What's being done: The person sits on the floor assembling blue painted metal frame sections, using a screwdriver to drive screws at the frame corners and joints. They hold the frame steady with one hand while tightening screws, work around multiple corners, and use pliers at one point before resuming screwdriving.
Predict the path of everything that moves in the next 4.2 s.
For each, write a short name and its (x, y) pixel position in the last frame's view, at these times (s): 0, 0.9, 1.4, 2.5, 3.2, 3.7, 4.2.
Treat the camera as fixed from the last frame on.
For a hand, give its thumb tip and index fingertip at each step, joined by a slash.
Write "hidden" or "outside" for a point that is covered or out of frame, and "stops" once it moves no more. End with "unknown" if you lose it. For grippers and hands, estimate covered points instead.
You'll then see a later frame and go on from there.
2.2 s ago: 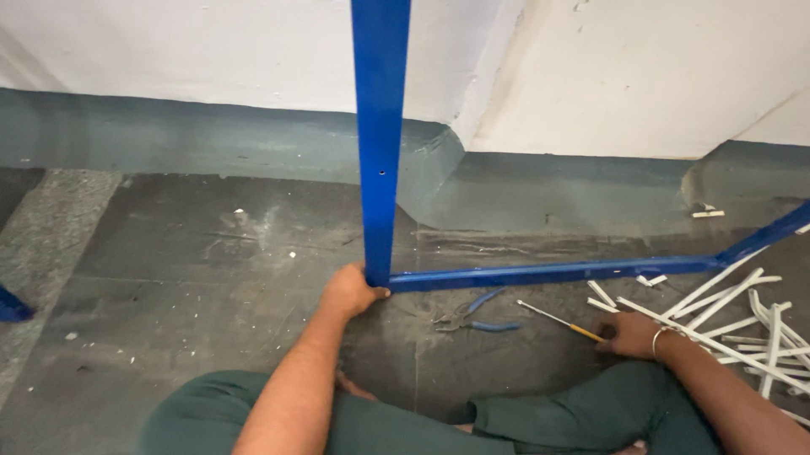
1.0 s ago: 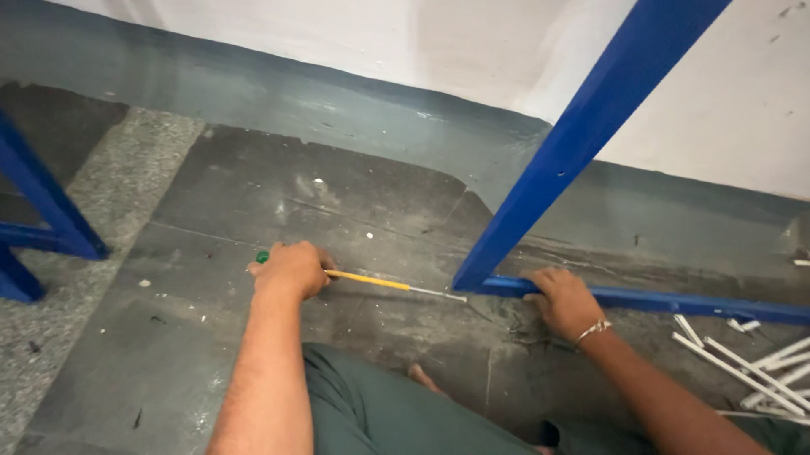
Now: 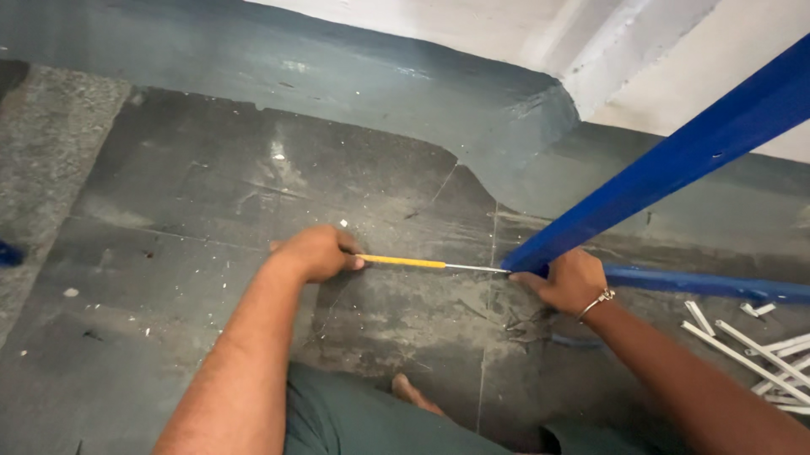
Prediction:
screwdriver with green handle and yellow shaft: (392, 260) (392, 250) (398, 242) (398, 254) (400, 249) stops
left hand: (361, 265)/(359, 257) (362, 254)/(360, 243) (366, 247)/(362, 234) (361, 261)/(332, 249) (358, 255)/(348, 240) (348, 257)/(345, 235) (344, 248)/(343, 239)
right hand: (513, 278)/(528, 263) (518, 280)/(531, 264) (520, 282)/(536, 267) (526, 282)/(542, 266) (531, 280)/(550, 261) stops

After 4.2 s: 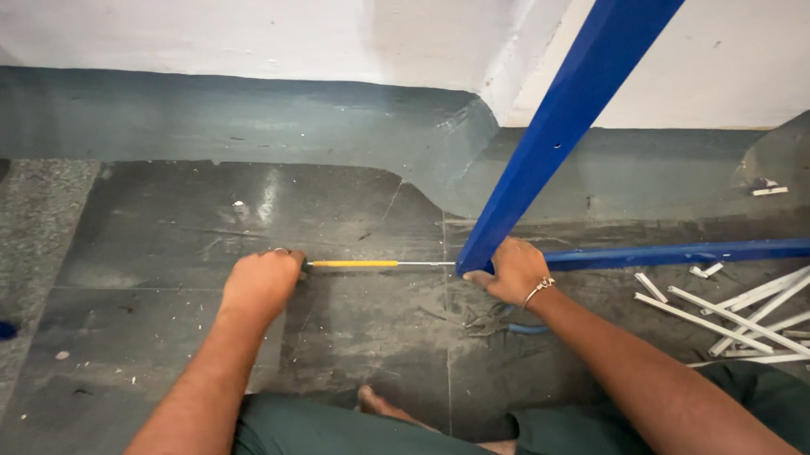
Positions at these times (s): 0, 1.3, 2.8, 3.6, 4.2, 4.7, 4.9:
left hand: (292, 276)/(292, 268) (318, 276)/(318, 260) (312, 293)/(281, 283) (283, 256)/(276, 241) (276, 252)/(267, 260) (266, 246)/(271, 267) (266, 246)/(273, 263)

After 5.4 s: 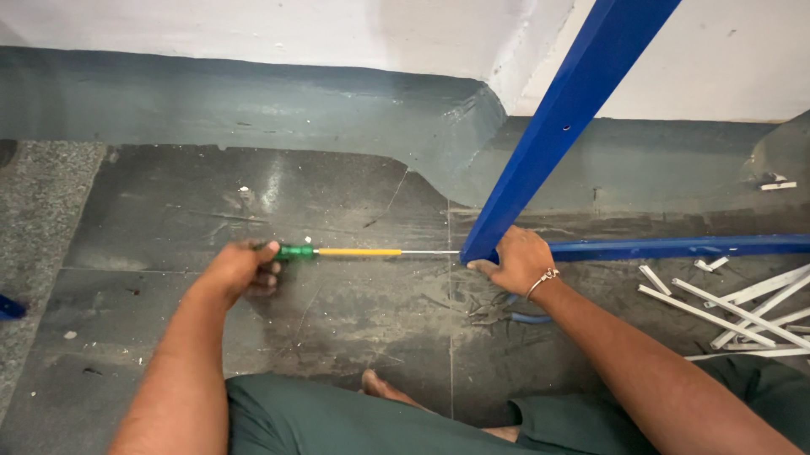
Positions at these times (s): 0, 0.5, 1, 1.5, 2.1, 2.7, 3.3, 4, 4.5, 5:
left hand: (280, 243)/(281, 246) (278, 240)/(278, 246) (275, 228)/(277, 252) (274, 226)/(270, 263) (278, 227)/(280, 242) (283, 241)/(283, 236) (302, 260)/(288, 270) (303, 244)/(299, 229) (299, 262)/(295, 248) (309, 277)/(309, 266)

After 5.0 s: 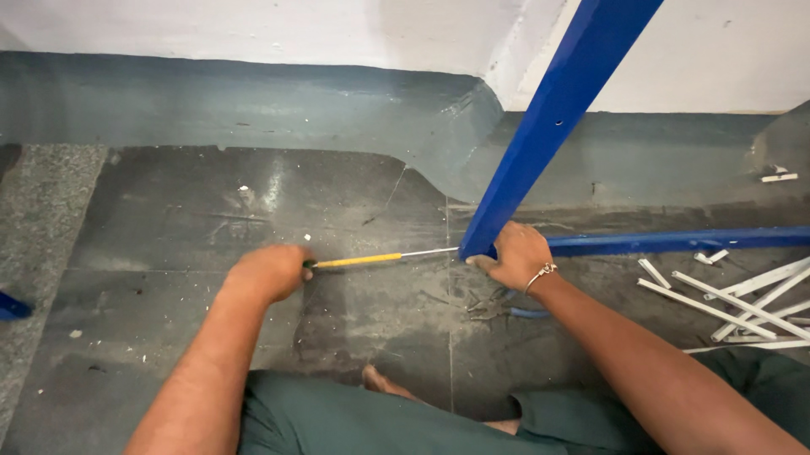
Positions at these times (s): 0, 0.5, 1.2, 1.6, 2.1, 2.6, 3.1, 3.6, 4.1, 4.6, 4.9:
left hand: (308, 274)/(308, 264) (314, 266)/(309, 248) (310, 261)/(306, 246) (307, 259)/(309, 248) (306, 258)/(305, 257) (318, 262)/(310, 247) (315, 265)/(305, 259) (327, 272)/(312, 255) (319, 252)/(306, 248) (313, 241)/(303, 243) (325, 256)/(320, 248)

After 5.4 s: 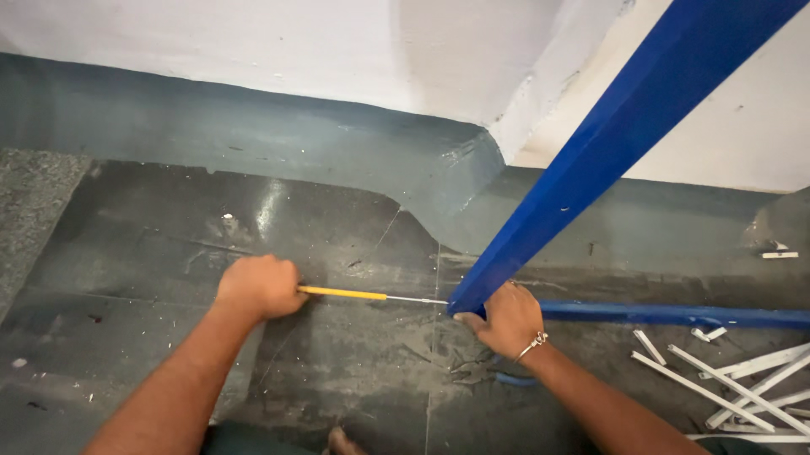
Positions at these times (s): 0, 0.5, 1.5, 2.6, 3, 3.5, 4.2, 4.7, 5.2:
screwdriver with green handle and yellow shaft: (335, 292) (336, 296) (295, 331) (433, 363) (459, 329) (444, 333) (547, 432) (530, 435) (515, 439)
small dark screw: (353, 264) (353, 264) (353, 264) (353, 264) (349, 263) (303, 251) (389, 283) (380, 287) (379, 288)
left hand: (310, 297)/(284, 293) (307, 275)/(280, 289) (242, 358)/(235, 352) (351, 323)/(354, 321) (362, 286)/(348, 272) (311, 266)/(309, 256) (386, 330)/(394, 311) (385, 330)/(398, 321) (383, 329)/(394, 323)
right hand: (458, 318)/(477, 305) (462, 320)/(486, 304) (484, 428)/(488, 398) (500, 406)/(497, 390) (494, 392)/(501, 376) (478, 387)/(495, 386) outside outside outside

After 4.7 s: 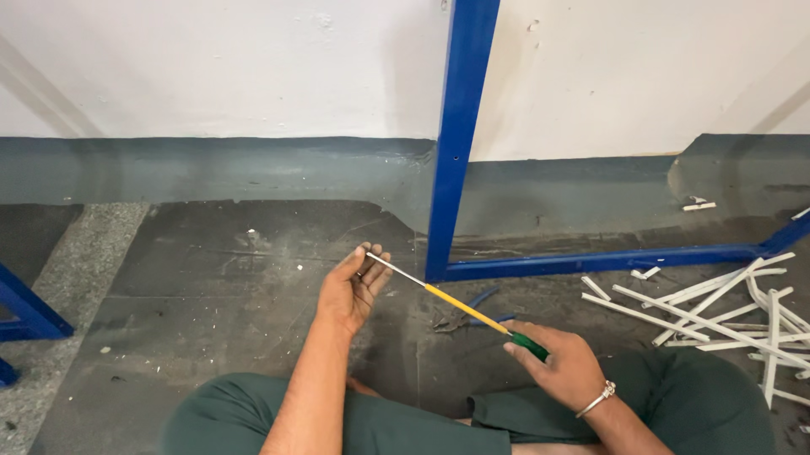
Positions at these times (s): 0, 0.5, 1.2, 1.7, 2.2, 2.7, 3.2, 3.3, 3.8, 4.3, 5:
screwdriver with green handle and yellow shaft: (461, 305) (454, 313) (448, 332) (453, 328) (515, 332) (502, 296) (497, 293) (499, 290) (498, 264) (507, 266) (589, 248)
small dark screw: (364, 252) (364, 255) (366, 255) (373, 244) (463, 180) (461, 162) (459, 161) (460, 159) (463, 147) (458, 158) hidden
left hand: (359, 252)/(368, 248) (360, 256)/(368, 256) (362, 254)/(372, 255) (368, 247)/(378, 246) (456, 185)/(470, 189) (457, 164)/(470, 171) (458, 162)/(468, 171) (456, 161)/(467, 169) (440, 165)/(424, 150) (457, 159)/(453, 137) (461, 152)/(453, 133)
right hand: (510, 350)/(511, 323) (500, 358)/(500, 332) (486, 390)/(490, 361) (493, 391)/(497, 356) (536, 432)/(531, 397) (539, 414)/(526, 384) (537, 406)/(520, 381) (532, 413)/(519, 395) (520, 392)/(509, 375) (549, 383)/(548, 331) (582, 333)/(597, 289)

